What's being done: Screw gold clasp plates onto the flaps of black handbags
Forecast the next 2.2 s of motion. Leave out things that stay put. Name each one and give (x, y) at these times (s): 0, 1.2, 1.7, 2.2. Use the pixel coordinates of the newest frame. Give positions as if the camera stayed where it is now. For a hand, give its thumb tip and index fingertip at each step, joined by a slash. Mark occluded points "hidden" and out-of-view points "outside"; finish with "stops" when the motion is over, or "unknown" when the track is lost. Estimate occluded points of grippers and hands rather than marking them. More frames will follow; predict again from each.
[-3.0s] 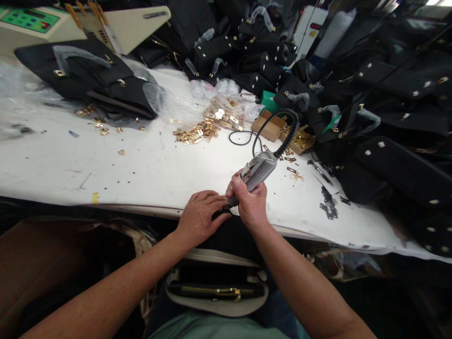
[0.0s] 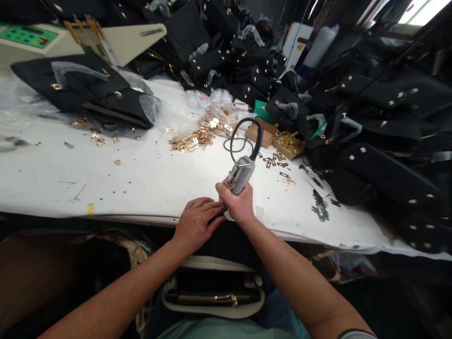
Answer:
gray electric screwdriver: (237, 181) (247, 195) stops
black handbag with beige lining: (215, 273) (263, 251) (384, 242) hidden
right hand: (217, 184)/(223, 194) (275, 289)/(265, 264) outside (344, 174)/(341, 169)

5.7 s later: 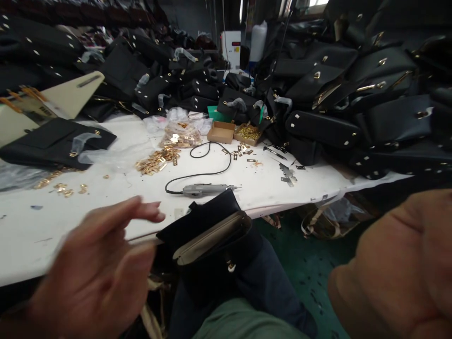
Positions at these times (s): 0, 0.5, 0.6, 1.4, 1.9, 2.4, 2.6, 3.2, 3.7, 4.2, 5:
black handbag with beige lining: (213, 245) (213, 245) (213, 245) (220, 238) (225, 261) (222, 259) (224, 260) (224, 248) (212, 247) (219, 243) (219, 241)

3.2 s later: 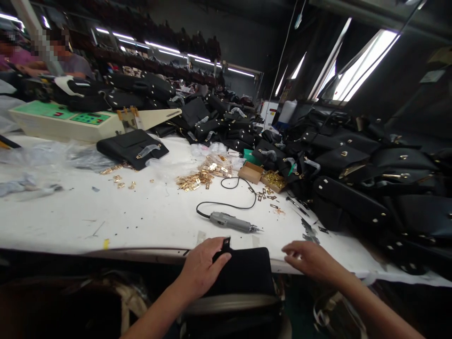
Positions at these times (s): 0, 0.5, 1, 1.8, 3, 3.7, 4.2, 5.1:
black handbag with beige lining: (233, 296) (221, 288) (225, 287) (226, 284) (221, 299) stops
gold clasp plate: hidden hidden (207, 185) (210, 185) (230, 229) (227, 232) stops
left hand: (228, 253)/(227, 251) (220, 251)/(216, 267) (219, 244)/(216, 249) (223, 241)/(218, 247) (226, 238)/(227, 238) (224, 234)/(227, 228) (224, 234)/(227, 228) (226, 230)/(227, 231)
right hand: (289, 255)/(281, 252) (210, 188)/(213, 186) (208, 186)/(209, 183) (211, 188)/(210, 187) (234, 229)/(235, 225) (233, 231)/(226, 228) (231, 232)/(224, 229) (237, 223)/(235, 217)

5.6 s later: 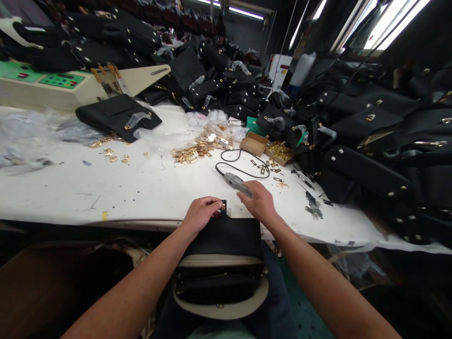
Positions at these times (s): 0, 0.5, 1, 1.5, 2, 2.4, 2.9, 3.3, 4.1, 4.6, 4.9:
left hand: (224, 203)/(225, 204) (224, 202)/(224, 204) (222, 212)/(225, 209) (223, 217)/(226, 215) (223, 217)/(227, 214) (223, 218)/(226, 216) (223, 220)/(226, 217) (223, 220)/(226, 218) (224, 220)/(225, 216) stops
right hand: (239, 194)/(239, 185) (228, 205)/(224, 202) (229, 203)/(225, 202) (229, 204)/(224, 201) (229, 207)/(224, 203) (229, 209)/(225, 203) (227, 208)/(225, 204) (227, 208)/(225, 204) (229, 210)/(225, 203) (227, 208)/(225, 203) (227, 202)/(226, 202)

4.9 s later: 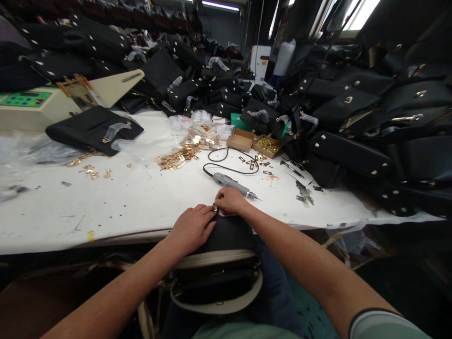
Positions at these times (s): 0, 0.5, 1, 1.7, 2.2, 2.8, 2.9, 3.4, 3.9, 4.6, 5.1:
black handbag with beige lining: (215, 257) (217, 258) (224, 243) (217, 251) (215, 260) (214, 260) (214, 260) (214, 259) (214, 257) (216, 257) (225, 244)
gold clasp backing frame: hidden hidden (267, 171) (255, 173) (220, 203) (214, 209) (215, 208) (215, 207) (215, 207) (216, 205) (217, 204)
left hand: (214, 223)/(218, 216) (215, 222)/(218, 215) (216, 218)/(217, 213) (215, 218)/(217, 214) (214, 218)/(218, 216) (214, 218)/(215, 215) (214, 218)/(216, 214) (214, 217)/(218, 212) (213, 217)/(218, 212) (212, 218)/(219, 210) (214, 218)/(220, 207)
right hand: (217, 204)/(217, 204) (228, 197)/(223, 195) (267, 178)/(264, 177) (254, 174)/(254, 175) (219, 201)/(219, 196) (216, 204)/(212, 203) (216, 204)/(212, 203) (216, 204)/(213, 204) (218, 202)/(216, 205) (216, 202)/(214, 204) (232, 189)/(235, 182)

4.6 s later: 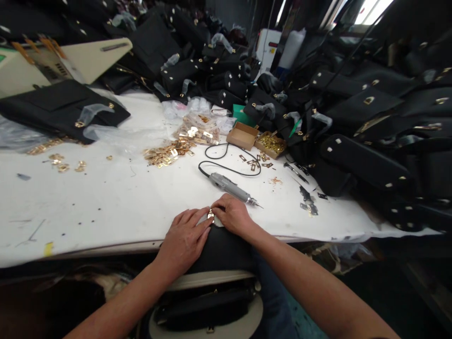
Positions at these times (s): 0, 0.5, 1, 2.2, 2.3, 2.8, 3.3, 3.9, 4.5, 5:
gray electric screwdriver: (232, 188) (230, 185) (299, 160) (276, 167) (263, 173) (231, 186) (229, 186) (234, 181) (222, 178) (213, 182)
black handbag with beige lining: (208, 281) (220, 263) (220, 261) (206, 281) stops
right hand: (211, 209)/(208, 211) (230, 194)/(233, 185) (288, 160)/(288, 161) (264, 159)/(264, 163) (250, 167)/(250, 169) (216, 182)/(219, 184) (213, 183)/(216, 185) (216, 179)/(219, 181) (204, 180)/(209, 180) (194, 187)/(200, 193)

